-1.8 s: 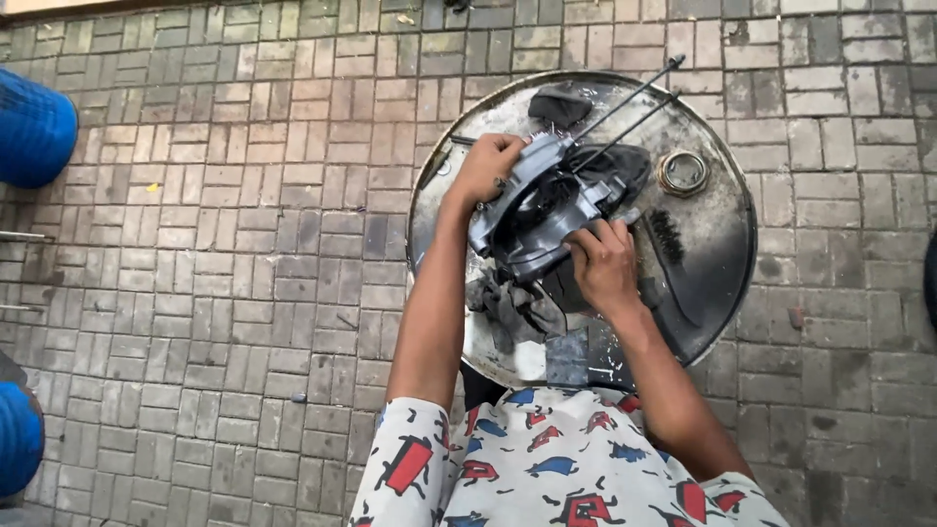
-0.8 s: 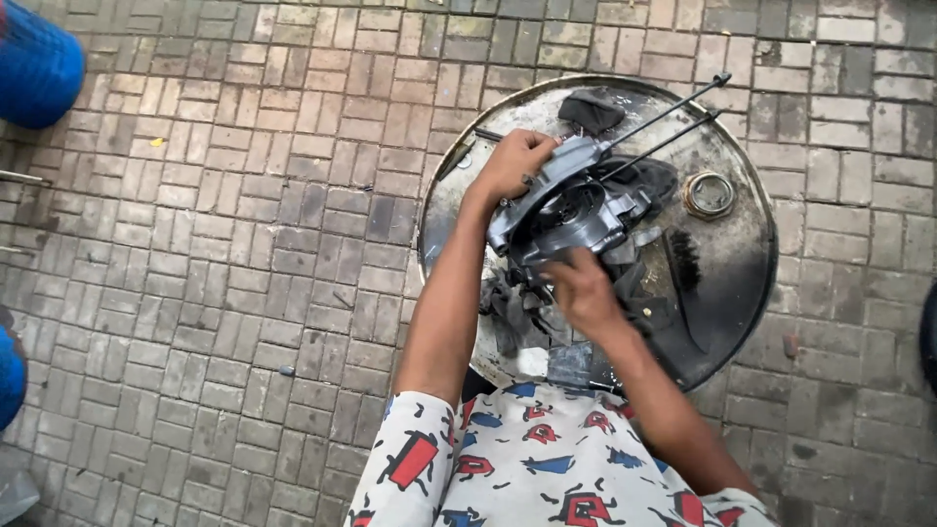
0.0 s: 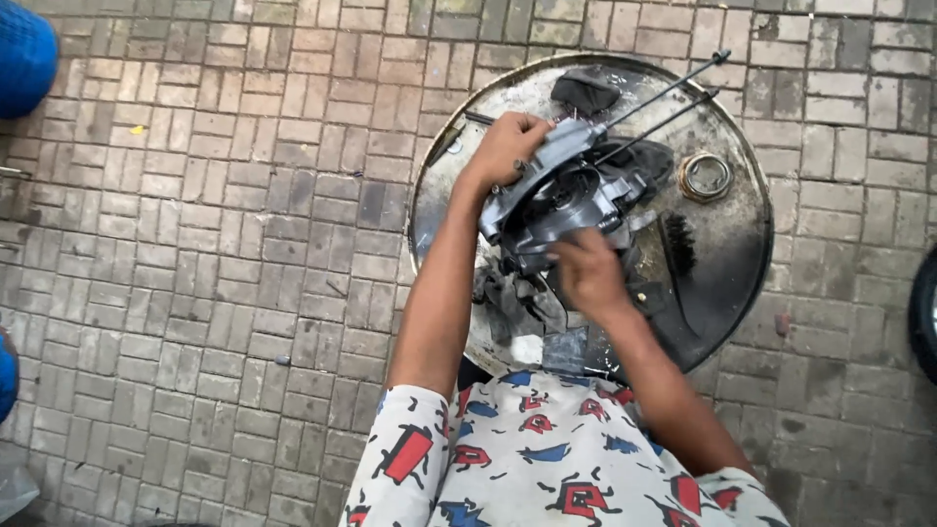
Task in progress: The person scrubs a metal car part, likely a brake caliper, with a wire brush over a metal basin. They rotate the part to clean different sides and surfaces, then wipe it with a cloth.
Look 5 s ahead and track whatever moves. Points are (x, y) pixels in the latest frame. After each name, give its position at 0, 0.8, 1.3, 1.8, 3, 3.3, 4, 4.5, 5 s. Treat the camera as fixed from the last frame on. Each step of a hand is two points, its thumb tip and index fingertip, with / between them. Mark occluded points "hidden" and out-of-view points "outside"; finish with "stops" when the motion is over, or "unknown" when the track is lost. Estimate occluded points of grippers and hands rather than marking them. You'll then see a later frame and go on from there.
gray metal crankcase with two long studs: (556, 198) (556, 198) (555, 197) (557, 197) (558, 197) (554, 198) (520, 217) (499, 226) (506, 238)
small folded dark sandpaper piece: (564, 246) (582, 239) (557, 252) (569, 244) (556, 249) (565, 242) (611, 252) (576, 267) (563, 266)
left hand: (550, 127)/(544, 152) (554, 129)/(543, 156) (551, 127)/(540, 158) (554, 127)/(548, 152) (556, 128)/(541, 157) (557, 130)/(544, 158) (481, 152)/(491, 166) (433, 187)/(453, 187) (442, 212)/(463, 185)
right hand: (564, 253)/(549, 256) (584, 247)/(572, 249) (558, 260)/(545, 263) (566, 249)/(558, 254) (545, 251)/(541, 252) (556, 249)/(551, 251) (607, 245)/(607, 237) (564, 263)/(563, 250) (562, 256)/(553, 248)

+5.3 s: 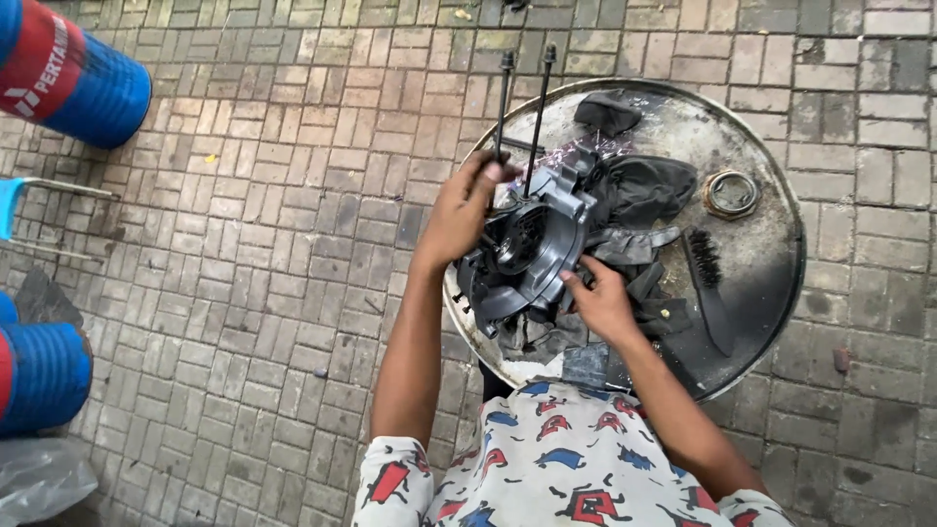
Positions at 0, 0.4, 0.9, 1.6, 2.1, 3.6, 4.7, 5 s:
small folded dark sandpaper piece: (578, 277) (577, 277) (596, 262) (579, 267) (562, 251) (564, 253) (570, 259) (567, 278)
left hand: (497, 170)/(511, 156) (493, 176)/(511, 181) (476, 187)/(494, 189) stops
right hand: (565, 273)/(566, 258) (564, 271)/(566, 260) (590, 259)/(589, 247) (574, 276)/(570, 261) (558, 263)/(559, 258) (562, 259)/(563, 259) (567, 279)/(564, 256) (563, 294)/(559, 272)

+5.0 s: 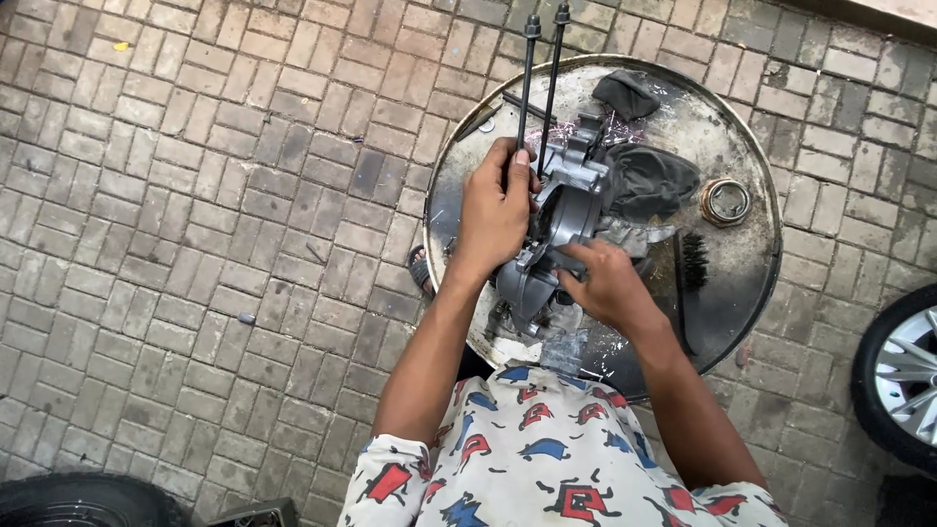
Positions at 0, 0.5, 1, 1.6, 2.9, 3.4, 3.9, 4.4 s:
gray metal crankcase with two long studs: (555, 222) (552, 219) (554, 220) (551, 222) (501, 227) (501, 227) (548, 216) (554, 215)
left hand: (518, 154)/(537, 162) (517, 155)/(537, 163) (518, 155)/(537, 162) (518, 158)/(537, 165) (507, 260)/(510, 224) (541, 274)/(512, 189) (531, 231)/(541, 194) (535, 230)/(531, 185)

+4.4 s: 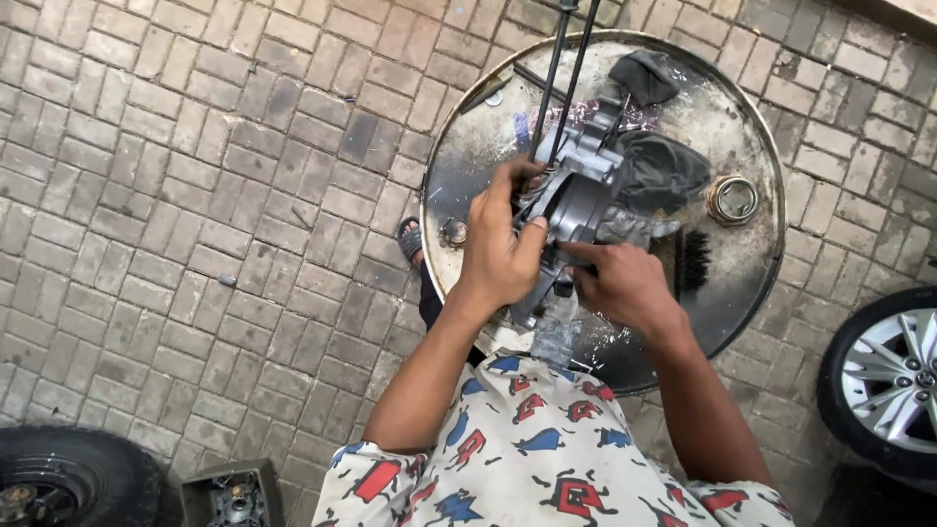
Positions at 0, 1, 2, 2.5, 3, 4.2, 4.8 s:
small folded dark sandpaper piece: (574, 258) (572, 257) (573, 249) (594, 262) (575, 262) (564, 229) (557, 250)
left hand: (545, 223)/(545, 173) (540, 222)/(547, 190) (537, 218)/(545, 192) (537, 221)/(547, 197) stops
right hand: (573, 270)/(557, 250) (574, 270)/(563, 251) (578, 264)/(559, 248) (588, 268)/(570, 250) (575, 281)/(558, 268) (579, 252)/(563, 239) (562, 265)/(547, 256)

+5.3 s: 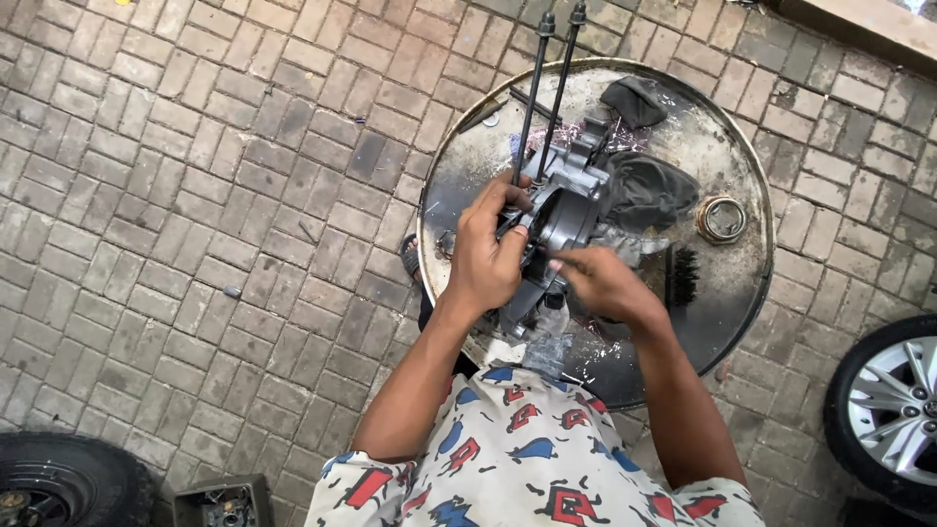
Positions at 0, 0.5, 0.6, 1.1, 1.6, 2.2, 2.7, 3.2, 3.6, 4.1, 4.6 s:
gray metal crankcase with two long studs: (553, 222) (554, 224) (553, 222) (555, 222) (546, 223) (534, 205) (534, 222) (557, 215) (555, 210) (541, 217) (539, 211)
small folded dark sandpaper piece: (553, 256) (557, 256) (553, 242) (553, 243) (558, 282) (589, 279) (588, 248) (571, 241) (564, 243) (557, 244) (560, 236)
left hand: (521, 229)/(531, 212) (522, 230)/(533, 212) (520, 230)/(531, 211) (520, 229)/(530, 210) (517, 224)/(528, 206) (514, 222)/(524, 204) (519, 227)/(526, 211) (540, 218)/(547, 201) (533, 220)/(541, 202) (517, 228)/(527, 211) (508, 221)/(523, 208)
right hand: (557, 270)/(544, 263) (559, 267)/(545, 262) (562, 263)/(557, 256) (567, 267)/(554, 257) (567, 285)/(551, 282) (567, 276)/(575, 278) (562, 255)/(580, 226) (561, 243)/(558, 236) (556, 239)/(549, 242) (552, 243)/(555, 251) (563, 233)/(566, 243)

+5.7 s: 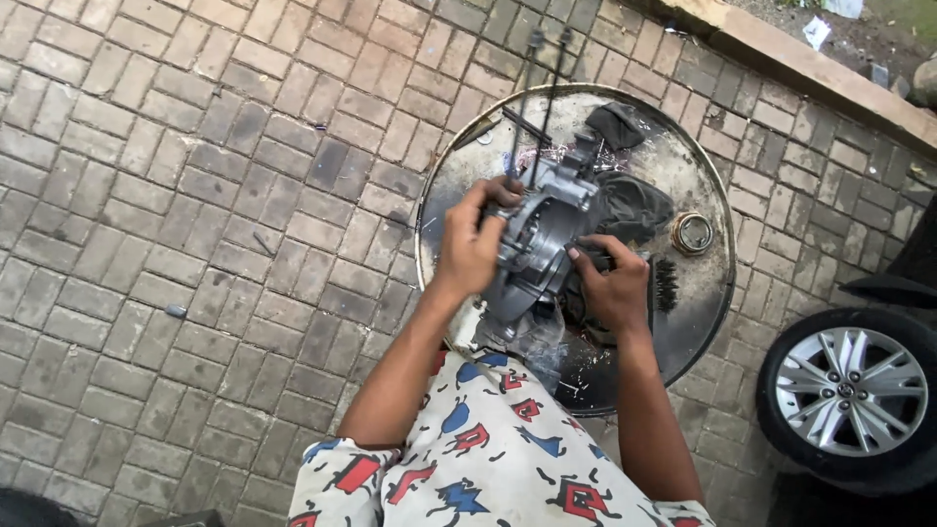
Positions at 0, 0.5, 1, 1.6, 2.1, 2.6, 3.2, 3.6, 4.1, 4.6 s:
gray metal crankcase with two long studs: (540, 234) (529, 238) (519, 245) (518, 238) (521, 241) (536, 240) (537, 239) (533, 238) (529, 233) (542, 235)
small folded dark sandpaper piece: (591, 255) (548, 239) (543, 240) (533, 255) (513, 266) (524, 264) (526, 281) (541, 291) (543, 287) (534, 283)
left hand: (503, 222)/(518, 210) (478, 207)/(492, 195) (473, 207)/(484, 196) (466, 208)/(479, 196) (469, 213)/(480, 200) (489, 216)/(499, 202) (490, 215)/(500, 201) (484, 214)/(495, 200) (481, 214)/(491, 201) (498, 218)/(509, 203)
right hand: (575, 249)/(580, 240) (546, 245)/(542, 242) (541, 249)/(544, 246) (525, 272)/(525, 257) (515, 287)/(516, 293) (532, 282)/(523, 277) (534, 295)/(522, 284) (541, 295)/(531, 283) (543, 291)/(534, 281) (532, 286)/(527, 276)

